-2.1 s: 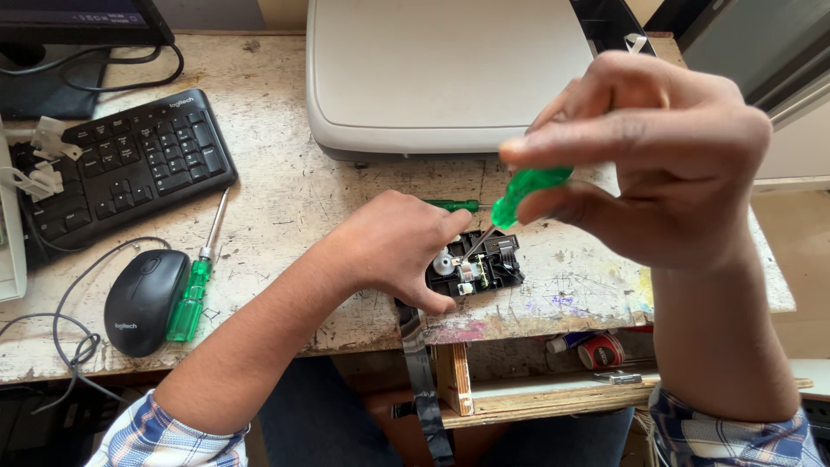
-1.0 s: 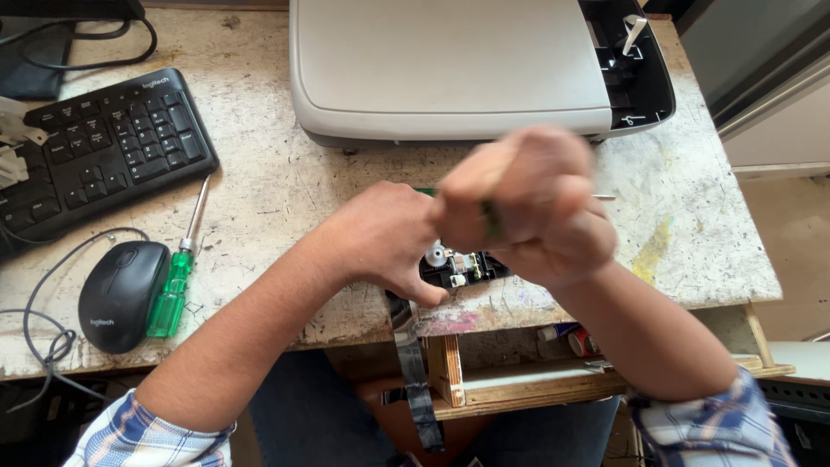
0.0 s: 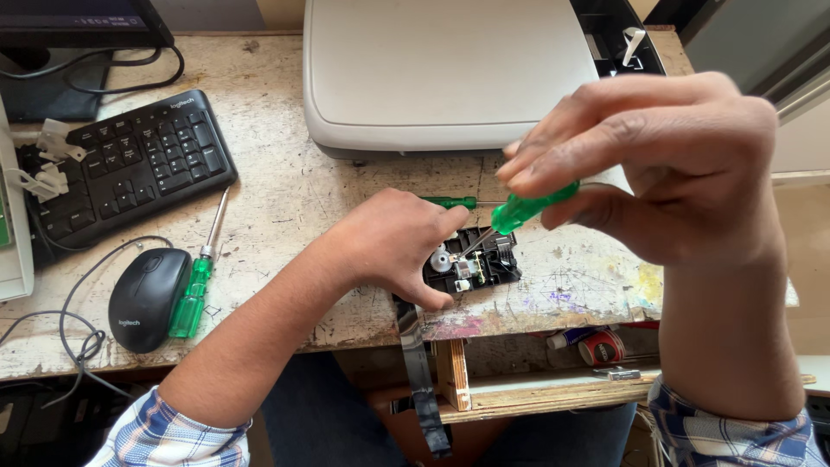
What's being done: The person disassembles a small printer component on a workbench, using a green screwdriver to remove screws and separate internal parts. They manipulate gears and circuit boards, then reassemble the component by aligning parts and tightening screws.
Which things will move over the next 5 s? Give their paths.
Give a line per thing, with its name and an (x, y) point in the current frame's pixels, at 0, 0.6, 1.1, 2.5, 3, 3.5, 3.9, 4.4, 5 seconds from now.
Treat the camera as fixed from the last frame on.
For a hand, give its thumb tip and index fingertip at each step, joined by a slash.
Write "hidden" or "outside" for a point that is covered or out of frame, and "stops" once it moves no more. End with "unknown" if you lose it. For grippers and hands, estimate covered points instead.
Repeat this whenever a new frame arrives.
green-handled screwdriver: (510, 215) (514, 189) (502, 179) (508, 195) (552, 136) (573, 107) (567, 113) (560, 129) (517, 151)
black printer gear assembly with ribbon cable: (462, 263) (464, 262) (463, 262) (462, 263) (457, 250) (445, 250) (448, 255) (463, 262) (460, 261)
left hand: (444, 307)/(449, 222) (442, 306)/(442, 228) (445, 302)/(447, 229) (442, 306)/(445, 223) (438, 285)/(435, 239) (434, 231)/(458, 248) (446, 254)/(449, 258) (446, 303)/(443, 246) (443, 308)/(442, 230)
right hand: (540, 215)/(526, 169) (561, 154)/(528, 138) (608, 127)/(540, 183) (571, 199)/(549, 151) (662, 57)/(663, 11) (676, 25)/outside (664, 32)/(654, 12) (635, 51)/(625, 31) (554, 80)/(556, 54)

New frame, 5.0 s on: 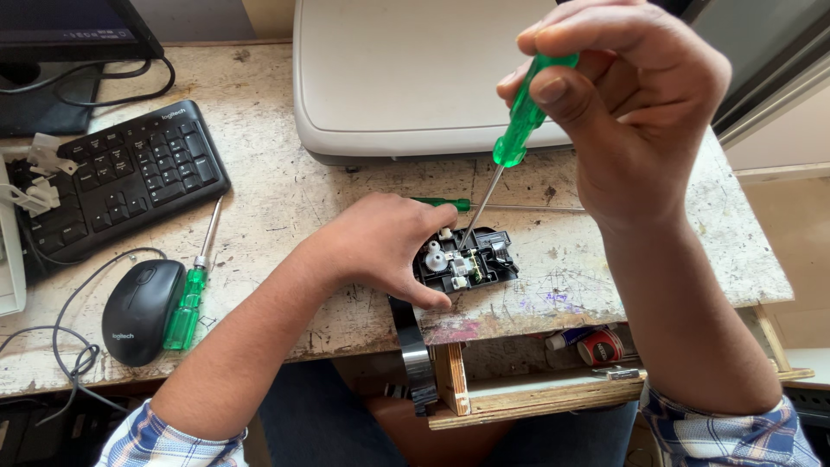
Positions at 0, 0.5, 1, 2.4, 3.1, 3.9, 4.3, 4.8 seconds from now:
green-handled screwdriver: (508, 152) (498, 159) (495, 160) (503, 202) (528, 163) (515, 167) (539, 164) (699, 132)
left hand: (442, 311)/(439, 233) (440, 313)/(441, 229) (439, 313)/(442, 223) (448, 310)/(450, 219) (473, 252)/(477, 232) (445, 261)/(451, 245) (445, 260)/(450, 246) (445, 257)/(444, 242)
right hand: (542, 81)/(545, 56) (526, 98)/(527, 64) (519, 101)/(523, 65) (521, 197)/(514, 150) (496, 204)/(500, 150) (478, 210)/(470, 119) (511, 194)/(517, 110) (771, 121)/(751, 130)

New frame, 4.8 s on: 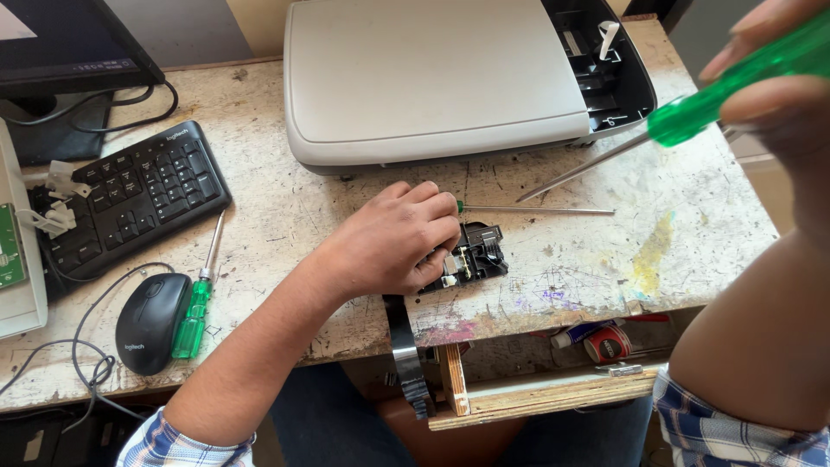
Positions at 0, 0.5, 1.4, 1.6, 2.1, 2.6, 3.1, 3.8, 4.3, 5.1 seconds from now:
green-handled screwdriver: (674, 125) (678, 126) (652, 133) (644, 136) (638, 133) (632, 135) (626, 136) (616, 141) (699, 149) (509, 212)
right hand: (743, 109)/(726, 119) (742, 110)/(718, 118) (683, 122)/(753, 16) (672, 129)/(735, 25) (667, 127)/(719, 13) (655, 126)/(709, 7) (644, 123)/(698, 15) (622, 124)/(670, 19) (670, 104)/(647, 76) (492, 240)/(482, 195)

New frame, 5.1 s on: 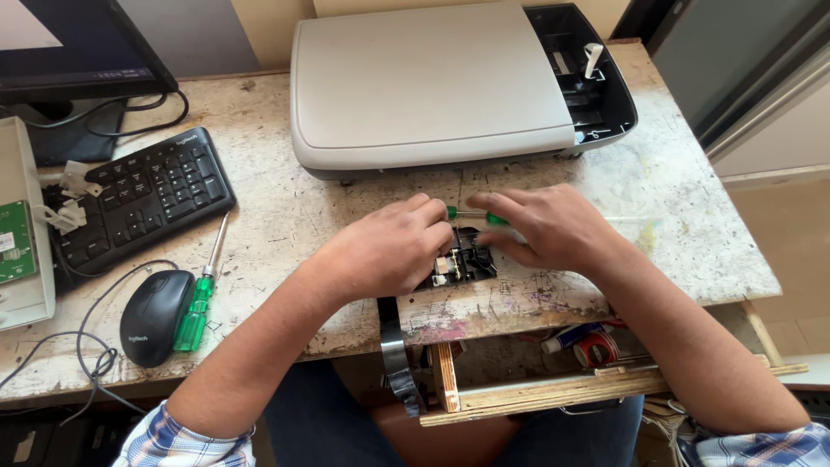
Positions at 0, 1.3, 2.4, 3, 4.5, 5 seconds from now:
green-handled screwdriver: (501, 218) (506, 247) stops
left hand: (430, 252)/(436, 238) (432, 272)/(427, 252) (423, 258)/(429, 247) (442, 252)/(435, 236) (434, 268)/(430, 250) (445, 266)/(432, 242)
right hand: (484, 244)/(475, 203) (477, 293)/(472, 226) (477, 293)/(472, 225) (482, 299)/(476, 229) (479, 299)/(476, 229) (476, 294)/(481, 232)

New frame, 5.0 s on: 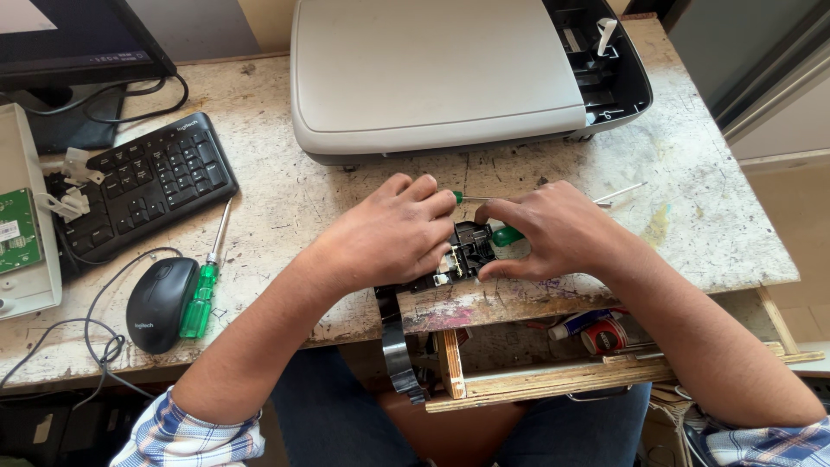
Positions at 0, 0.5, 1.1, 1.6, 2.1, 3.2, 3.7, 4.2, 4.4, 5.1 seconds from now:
left hand: (448, 256)/(436, 232) (427, 256)/(436, 252) (433, 257)/(428, 246) (444, 255)/(430, 242) (429, 256)/(436, 248) (430, 258)/(426, 247) (427, 259)/(423, 249) (424, 257)/(426, 247) (418, 258)/(438, 244) (426, 266)/(437, 259)
right hand: (481, 285)/(486, 221) (481, 285)/(487, 224) (480, 286)/(485, 223) (479, 286)/(484, 223) (479, 286)/(485, 223) (480, 284)/(486, 222) (488, 292)/(482, 220) (479, 258)/(492, 225) stops

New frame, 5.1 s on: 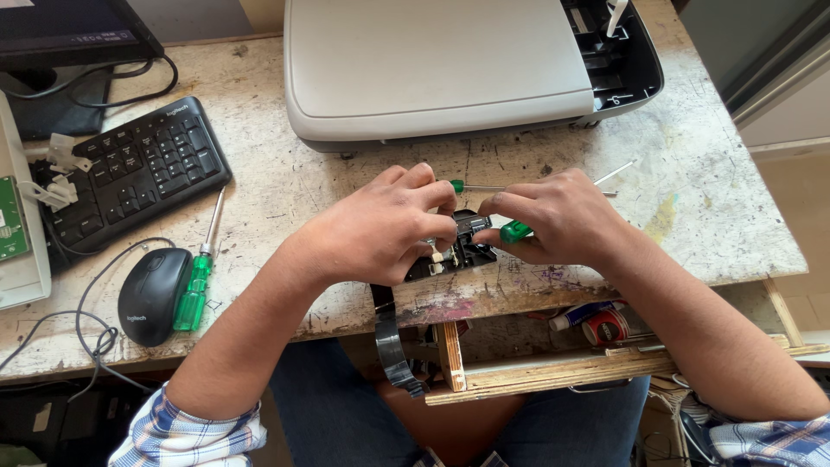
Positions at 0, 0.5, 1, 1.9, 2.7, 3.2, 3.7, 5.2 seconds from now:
green-handled screwdriver: (519, 230) (517, 231) (513, 251) (509, 249) (510, 249) (492, 253) (500, 235) (505, 232)
left hand: (425, 257)/(436, 250) (421, 249)/(440, 241) (415, 242)/(432, 241) (395, 239)/(420, 233) (418, 226)/(422, 226) (437, 221)/(439, 219) (448, 215)/(451, 210) (457, 221)/(461, 204)
right hand: (481, 242)/(492, 213) (479, 245)/(489, 216) (471, 252)/(484, 232) (472, 252)/(483, 230) (471, 253)/(483, 229) (451, 250)/(470, 233) (467, 226)/(486, 227) (473, 227)/(485, 223)

